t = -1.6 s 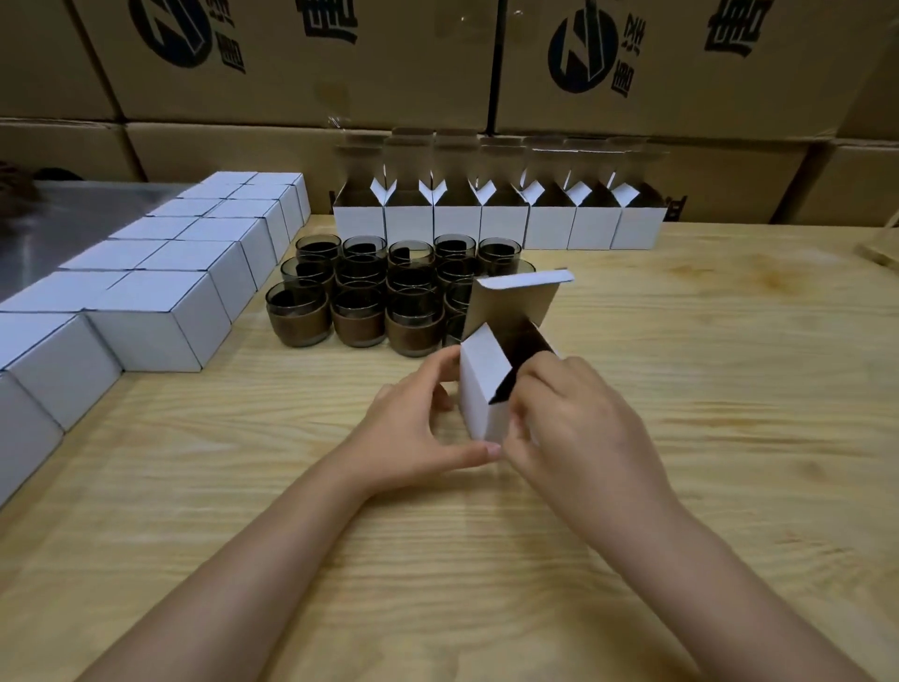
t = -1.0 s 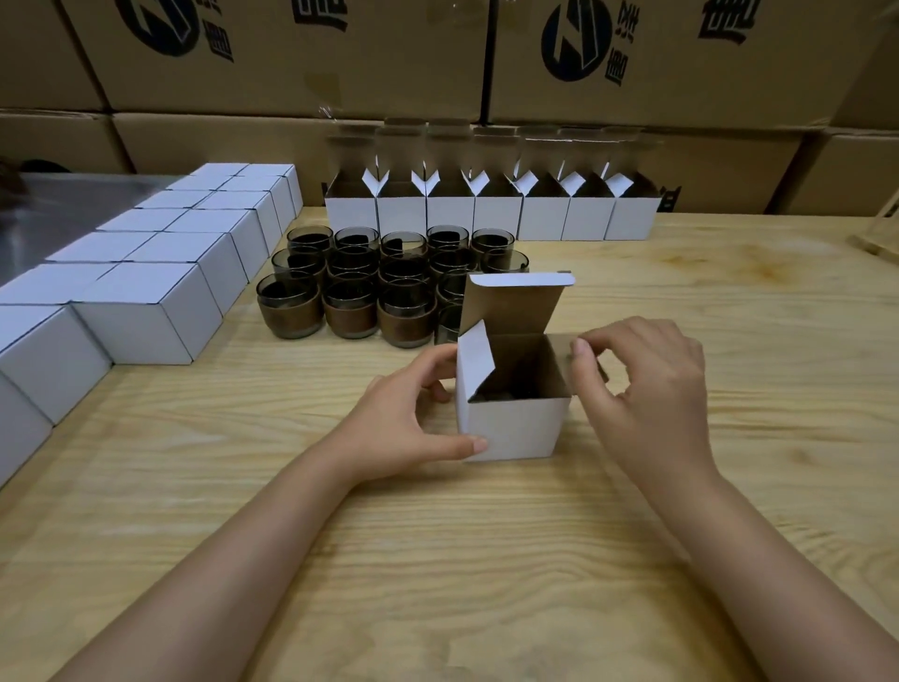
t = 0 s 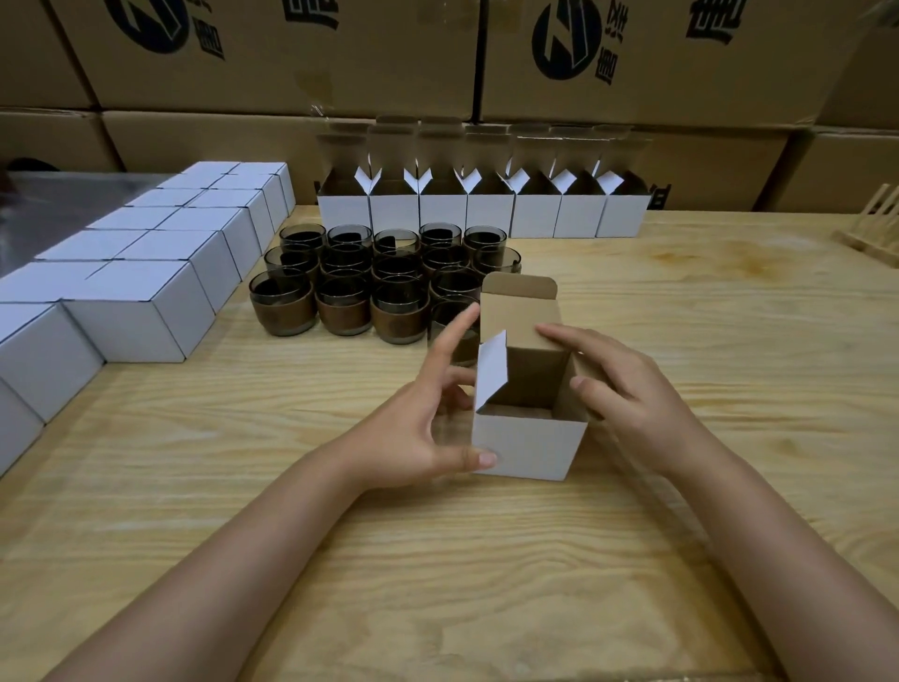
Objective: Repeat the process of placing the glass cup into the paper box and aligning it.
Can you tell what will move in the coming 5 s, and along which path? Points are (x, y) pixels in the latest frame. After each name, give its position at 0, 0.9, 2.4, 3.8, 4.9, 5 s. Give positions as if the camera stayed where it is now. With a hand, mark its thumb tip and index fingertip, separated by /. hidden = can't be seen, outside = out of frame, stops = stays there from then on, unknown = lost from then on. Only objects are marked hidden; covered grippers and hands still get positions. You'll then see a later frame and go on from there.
white paper box: (528, 418) (545, 418) (529, 395) stops
glass cup with brown sleeve: (455, 290) (455, 290) (473, 199) (516, 355) (529, 375) (529, 375)
left hand: (501, 454)/(478, 305) (512, 460)/(498, 341) (511, 432)/(473, 299) (506, 430)/(478, 306) (503, 409)/(503, 341) (492, 387)/(502, 340)
right hand: (573, 380)/(534, 323) (573, 330)/(548, 330) (468, 162)/(475, 150) (482, 377)/(527, 321) (593, 329)/(567, 321) (570, 336)/(563, 325)

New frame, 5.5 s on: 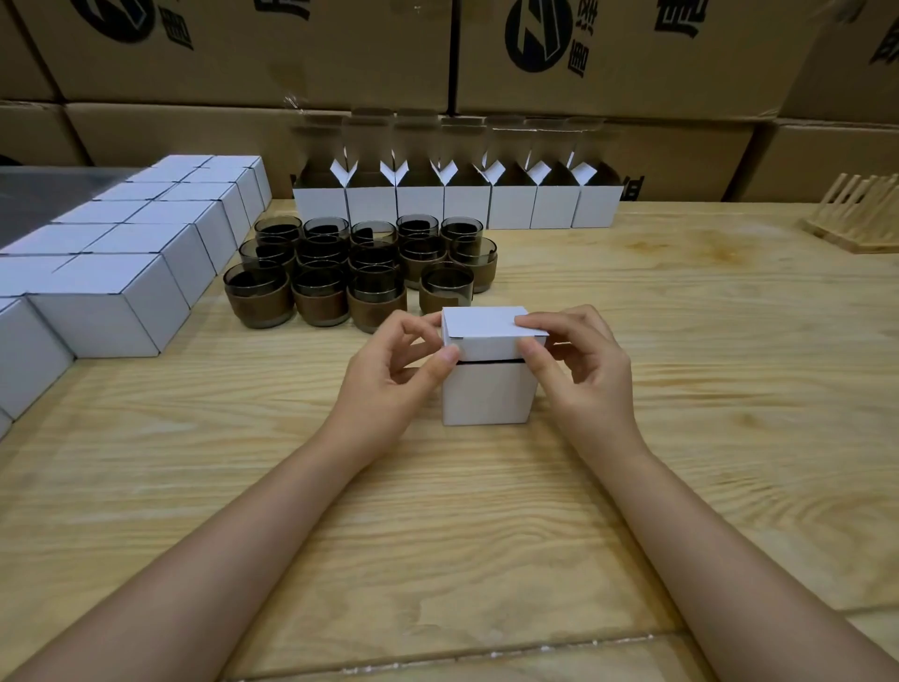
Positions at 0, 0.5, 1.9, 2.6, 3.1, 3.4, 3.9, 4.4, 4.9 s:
white paper box: (489, 370) (485, 365) (74, 356) (55, 352) stops
white paper box: (320, 198) (320, 198) (320, 198) (320, 198) (320, 198) (316, 195) (298, 146) (405, 290) (406, 345)
left hand: (457, 349)/(439, 347) (469, 368)/(484, 346) (87, 356)/(26, 352) (356, 342)/(336, 357) (358, 337)/(341, 353) (368, 388)/(339, 367) (362, 351)/(339, 358) (329, 301)/(341, 329) (387, 351)/(377, 284)
right hand: (521, 338)/(518, 320) (515, 346)/(506, 342) (498, 354)/(462, 360) (479, 361)/(458, 368) (364, 200)/(350, 201) (347, 198)/(327, 178) (327, 139)/(317, 134) (439, 303)/(433, 291) (433, 351)/(421, 345)

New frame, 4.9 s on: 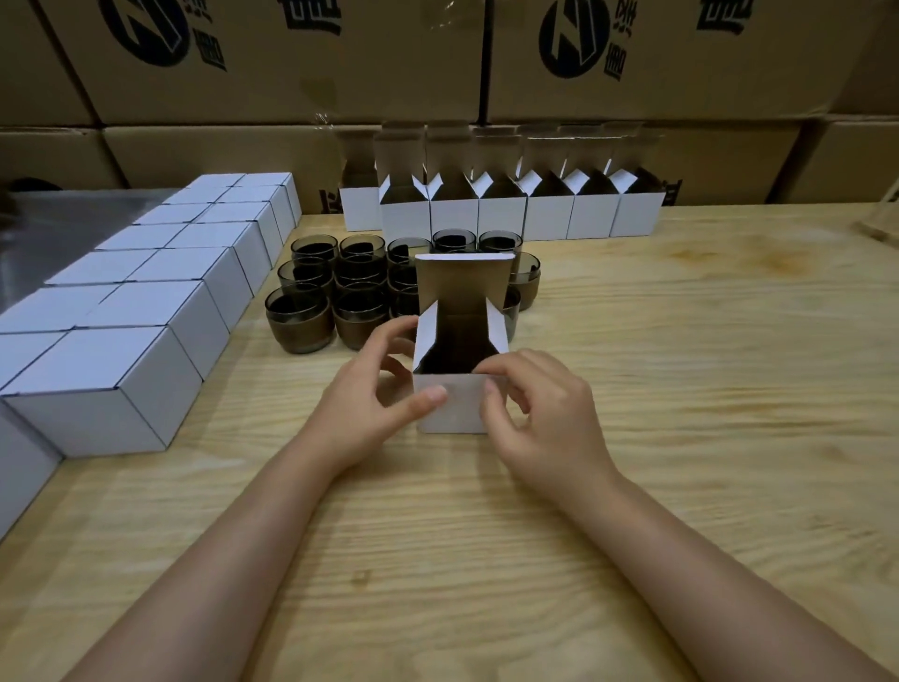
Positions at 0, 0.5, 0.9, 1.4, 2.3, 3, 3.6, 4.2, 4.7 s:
white paper box: (461, 377) (459, 388) (468, 402) (475, 407) (466, 397) stops
glass cup with brown sleeve: (510, 312) (510, 312) (510, 312) hidden hidden (576, 337) (520, 292) (446, 355) (452, 365)
left hand: (445, 386)/(427, 310) (460, 417)/(405, 286) (469, 425)/(448, 320) (468, 438)/(421, 333) (467, 424)/(414, 331) (462, 417)/(409, 326) stops
right hand: (491, 383)/(477, 376) (524, 344)/(519, 352) (523, 352)/(526, 369) (533, 370)/(495, 314) (503, 354)/(497, 303) (554, 318)/(589, 280) (501, 251)/(500, 207) (423, 368)/(444, 316) (486, 229)/(482, 236)

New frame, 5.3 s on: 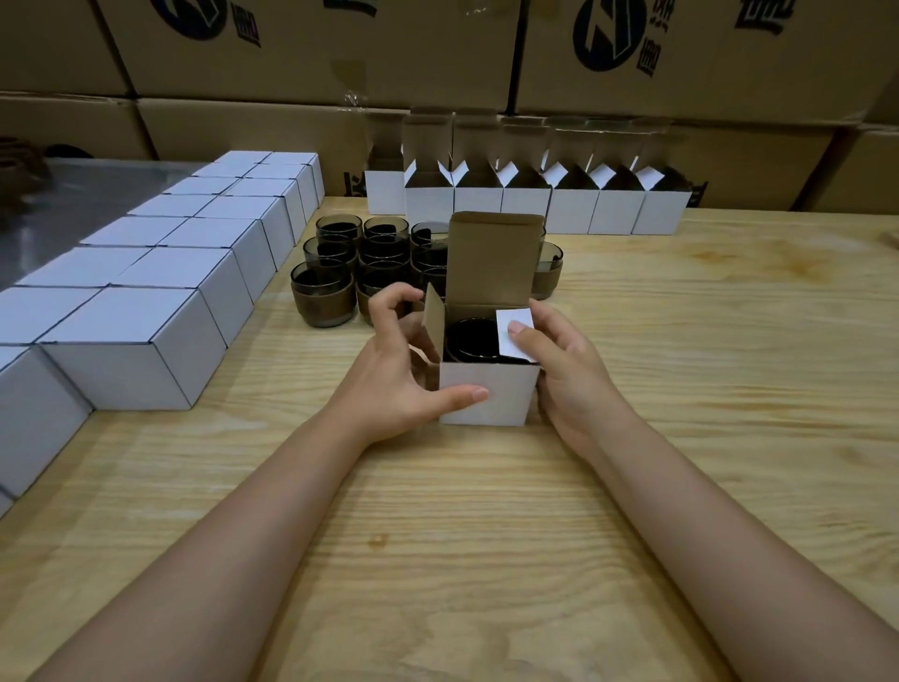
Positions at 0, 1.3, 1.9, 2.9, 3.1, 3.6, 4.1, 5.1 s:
white paper box: (487, 373) (486, 362) (481, 361) (449, 371) (419, 375) (143, 427) (108, 403) (87, 420)
left hand: (485, 389)/(430, 297) (486, 393)/(427, 331) (446, 341)/(435, 313) (485, 416)/(418, 368) (425, 413)/(396, 370) (159, 439)/(95, 414) (161, 404)/(64, 358) (457, 345)/(443, 353)
right hand: (506, 325)/(502, 298) (506, 344)/(506, 319) (516, 341)/(497, 334) (475, 368)/(473, 337) (467, 390)/(448, 351) (484, 374)/(460, 365) (481, 366)/(463, 366) (494, 205)/(474, 230)

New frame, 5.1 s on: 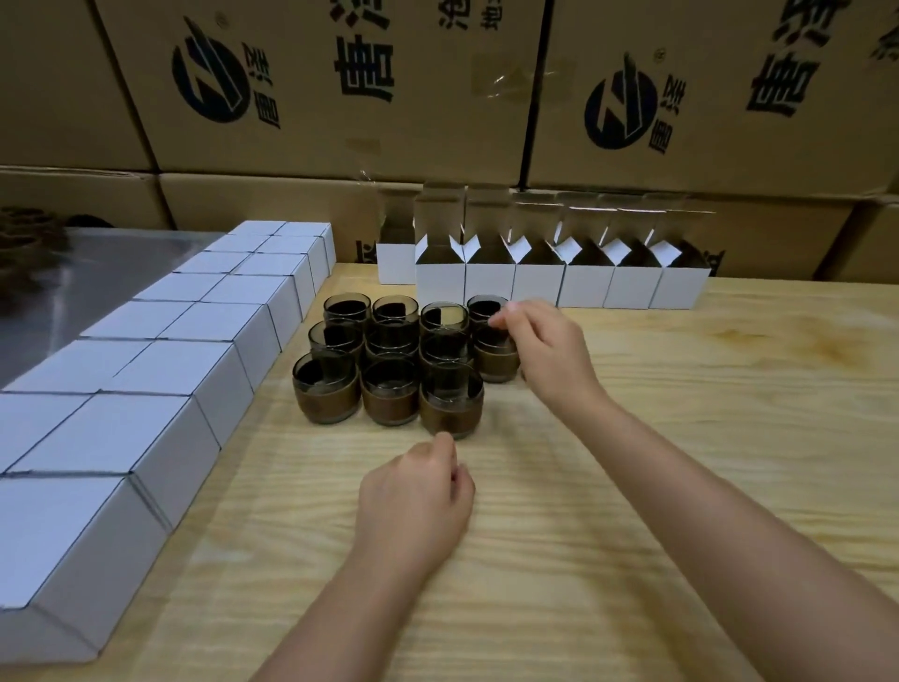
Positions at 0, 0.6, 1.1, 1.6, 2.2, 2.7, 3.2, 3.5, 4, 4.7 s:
white paper box: (441, 274) (437, 274) (473, 257) (486, 470) (491, 492) (518, 498) (530, 496) stops
glass cup with brown sleeve: (451, 402) (451, 402) (451, 402) (451, 402) (451, 402) (451, 402) (451, 402) (451, 402) (443, 399) (504, 396)
left hand: (466, 453)/(450, 462) (473, 503)/(448, 489) (458, 434)/(444, 458) (442, 410)/(435, 426) (459, 452)/(444, 380) (462, 460)/(443, 437) (530, 527)/(504, 407) (532, 520)/(506, 414) (531, 518)/(505, 409) (526, 518)/(503, 417)
right hand: (507, 303)/(485, 326) (447, 266)/(451, 272) (490, 255)/(503, 268) (486, 478)/(502, 490) (557, 443)/(547, 443) (590, 449)/(554, 389) (578, 415)/(559, 386) (414, 385)/(458, 363) (417, 392)/(459, 378) (486, 363)/(482, 336)

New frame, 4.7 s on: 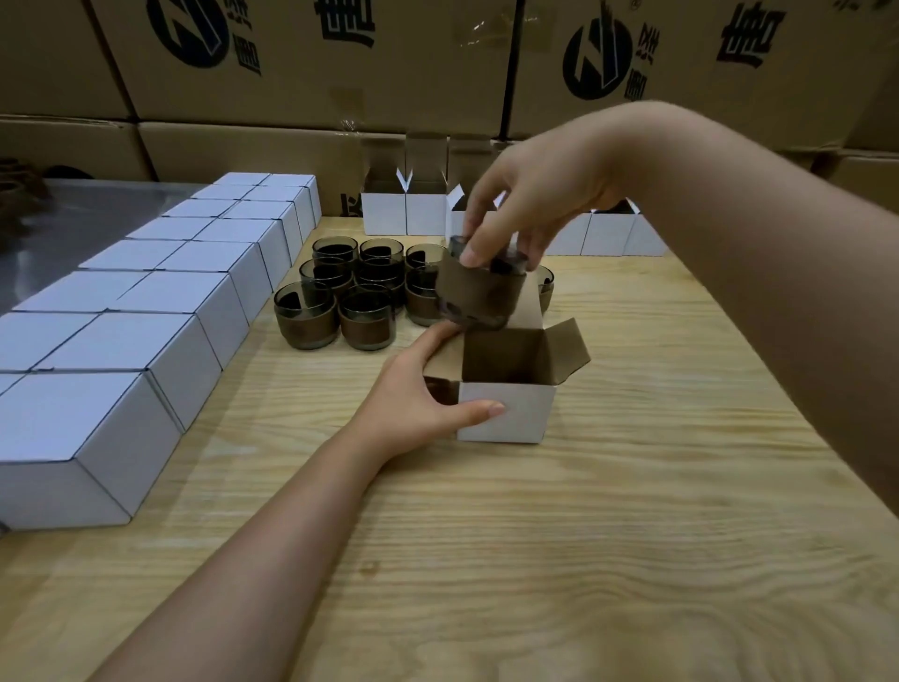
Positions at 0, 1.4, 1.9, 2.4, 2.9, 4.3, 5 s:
white paper box: (506, 388) (505, 388) (502, 389) (505, 385) (492, 382) (495, 380) (410, 448)
glass cup with brown sleeve: (480, 285) (506, 361) (506, 361) (506, 361) hidden hidden hidden
left hand: (502, 405)/(482, 323) (503, 407)/(480, 315) (503, 401)/(475, 329) (505, 396)/(496, 337) (476, 364)/(446, 343) (470, 350)/(477, 366) (438, 485)/(400, 431)
right hand: (465, 259)/(463, 250) (560, 317)/(539, 308) (513, 340)/(503, 322) (559, 319)/(528, 313) (524, 350)/(518, 342) (532, 359)/(514, 359) (538, 340)/(507, 325)

